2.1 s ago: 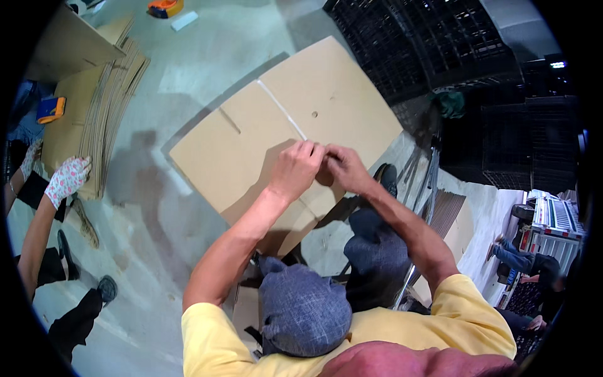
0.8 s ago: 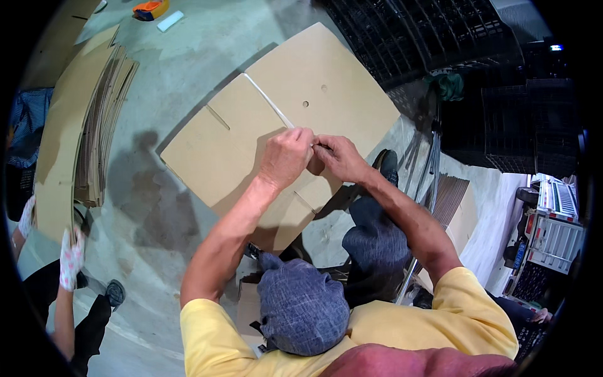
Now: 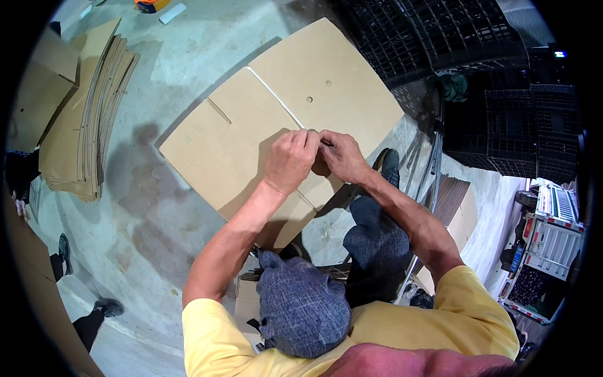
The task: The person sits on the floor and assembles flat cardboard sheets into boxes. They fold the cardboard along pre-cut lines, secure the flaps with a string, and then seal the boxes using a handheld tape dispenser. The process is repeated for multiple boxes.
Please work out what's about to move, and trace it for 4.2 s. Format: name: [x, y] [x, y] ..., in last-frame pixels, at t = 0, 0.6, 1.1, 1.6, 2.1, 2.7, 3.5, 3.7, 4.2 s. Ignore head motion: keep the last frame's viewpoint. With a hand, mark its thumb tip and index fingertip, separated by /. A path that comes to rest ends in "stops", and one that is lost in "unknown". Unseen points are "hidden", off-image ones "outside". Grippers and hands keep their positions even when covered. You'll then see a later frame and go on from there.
white binding string: [291, 115] [290, 116] [301, 135] [302, 151] [309, 155] [341, 155] hidden hidden hidden
left hand: [309, 146]/[310, 143] [294, 130]/[289, 130] [292, 130]/[292, 124] [295, 149]/[289, 146] [302, 160]/[296, 158] [242, 221]/[237, 221] [248, 206]/[234, 195] [251, 209]/[233, 198] [244, 204]/[223, 188]
right hand: [318, 145]/[316, 144] [319, 147]/[317, 146] [315, 147]/[315, 144] [314, 152]/[315, 145] [322, 147]/[320, 122] [332, 106]/[322, 98] [496, 269]/[506, 270] [440, 185]/[446, 173] [360, 65]/[351, 82]

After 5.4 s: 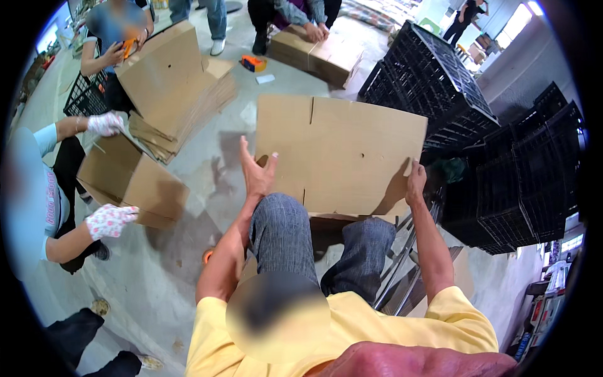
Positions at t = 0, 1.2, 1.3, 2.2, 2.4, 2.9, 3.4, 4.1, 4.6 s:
brown cardboard box: [339, 156] [339, 172] [341, 169] [363, 159] [363, 161] [360, 171] [366, 169] [352, 163] [357, 171]
left hand: [275, 152]/[252, 137] [248, 107]/[219, 97] [249, 110]/[219, 97] [288, 116]/[283, 112] [317, 125]/[313, 123] [330, 169]/[325, 151] [349, 178]/[348, 143] [312, 153]/[311, 131] [386, 154]/[390, 143]
right hand: [413, 160]/[408, 165] [416, 182]/[405, 186] [419, 175]/[411, 183] [435, 144]/[436, 151] [428, 150]/[431, 151] [395, 174]/[399, 156] [403, 171]/[404, 134] [417, 175]/[416, 166] [404, 179]/[397, 175]

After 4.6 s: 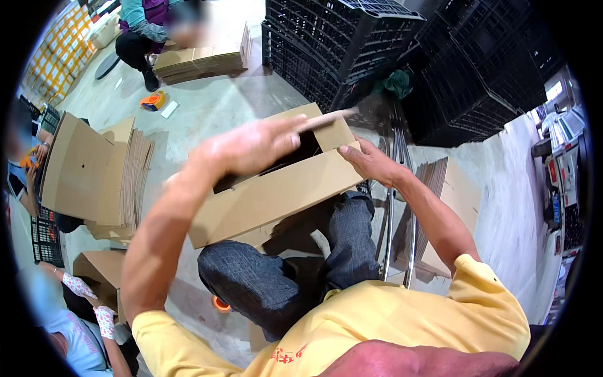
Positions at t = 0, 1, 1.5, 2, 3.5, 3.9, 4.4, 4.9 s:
brown cardboard box: [273, 179] [291, 171] [283, 158] [280, 158] [259, 180] stops
orange and blue tape dispenser: [221, 303] [229, 288] [232, 282] [220, 274] [312, 128] stops
left hand: [295, 142]/[299, 120] [334, 154]/[342, 132] [222, 284]/[214, 284] [228, 283]/[218, 284] [311, 147]/[313, 89] [319, 141]/[317, 84] [312, 141]/[313, 88] [307, 135]/[318, 98]
right hand: [337, 148]/[331, 142] [367, 123]/[352, 129] [362, 116]/[347, 122] [355, 111]/[343, 119] [348, 91]/[324, 123] [342, 93]/[323, 119] [329, 95]/[318, 115] [356, 91]/[351, 106]

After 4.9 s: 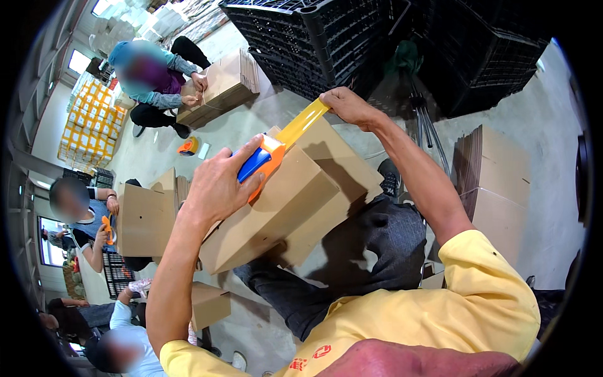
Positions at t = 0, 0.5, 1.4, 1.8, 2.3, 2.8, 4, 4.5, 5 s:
brown cardboard box: [269, 203] [269, 203] [253, 209] [252, 210] [249, 204] [252, 203] [260, 202] [256, 203] [269, 202]
orange and blue tape dispenser: [261, 165] [271, 161] [266, 162] [217, 221] [198, 249] [178, 266] [229, 241] [225, 246] [284, 141]
left hand: [257, 177]/[258, 137] [266, 175]/[270, 142] [268, 167]/[274, 143] [217, 229]/[225, 201] [207, 260]/[193, 233] [186, 276]/[173, 249] [237, 247]/[226, 227] [236, 248]/[235, 241] [278, 152]/[276, 130]
right hand: [321, 97]/[324, 113] [318, 137]/[318, 149] [302, 154]/[295, 151] [305, 145]/[298, 136] [300, 126]/[307, 125] [294, 135]/[304, 130] [312, 119]/[319, 119] [310, 122]/[316, 123] [318, 134]/[320, 132]

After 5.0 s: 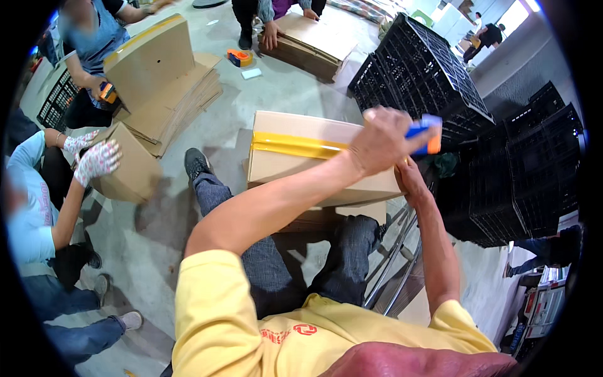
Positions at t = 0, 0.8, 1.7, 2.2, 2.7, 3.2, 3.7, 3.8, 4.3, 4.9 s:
brown cardboard box: [320, 158] [338, 164] [345, 128] [365, 147] [360, 171] [366, 176] [538, 181] hidden [502, 310] [502, 310]
brown cardboard box: [320, 213] [320, 213] [320, 213] [320, 213] [320, 213] [320, 213] [320, 213] [320, 213] [320, 213] [310, 167]
orange and blue tape dispenser: [421, 137] [243, 108] [304, 192] [298, 183] [305, 192] [299, 175] [319, 182] [323, 184] [267, 183] [196, 245]
left hand: [402, 136]/[430, 127] [260, 116]/[229, 107] [308, 189]/[287, 168] [294, 180]/[280, 165] [304, 191]/[292, 174] [305, 179]/[285, 163] [311, 174]/[301, 160] [315, 179]/[309, 164] [271, 181]/[258, 168] [205, 250]/[188, 235]
right hand: [395, 152]/[389, 151] [413, 160]/[404, 158] [377, 118]/[395, 88] [398, 108]/[415, 99] [397, 181]/[404, 167] [376, 148]/[379, 133] [528, 261]/[535, 263] unknown

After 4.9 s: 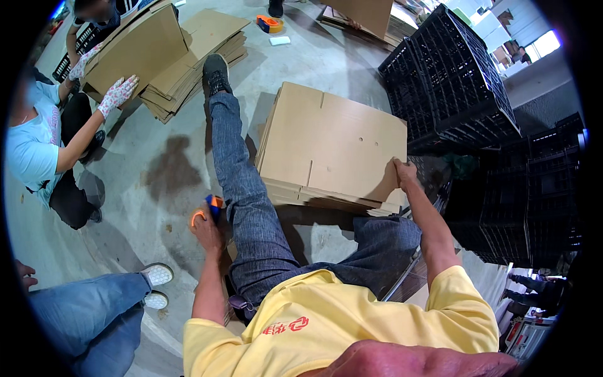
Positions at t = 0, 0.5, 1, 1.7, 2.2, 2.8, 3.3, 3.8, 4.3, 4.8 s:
brown cardboard box: [334, 144] [333, 147] [376, 118] [352, 149] [354, 145] [349, 155] [371, 139] [359, 138] [350, 135] [338, 130]
left hand: [216, 217]/[200, 200] [220, 188]/[208, 174] [285, 112]/[272, 100] [273, 88]/[241, 78] [279, 85]/[240, 67] [281, 95]/[236, 84] [291, 93]/[275, 81] [324, 131]/[307, 122] [328, 146]/[308, 121] [301, 108]/[263, 75]
right hand: [394, 158]/[401, 162] [394, 159]/[394, 165] [452, 158]/[445, 152] [461, 193]/[446, 191] [448, 177]/[435, 180] [438, 197]/[440, 193] [451, 137]/[452, 143] [403, 150]/[405, 137] [427, 128]/[419, 125] [410, 155]/[412, 137]

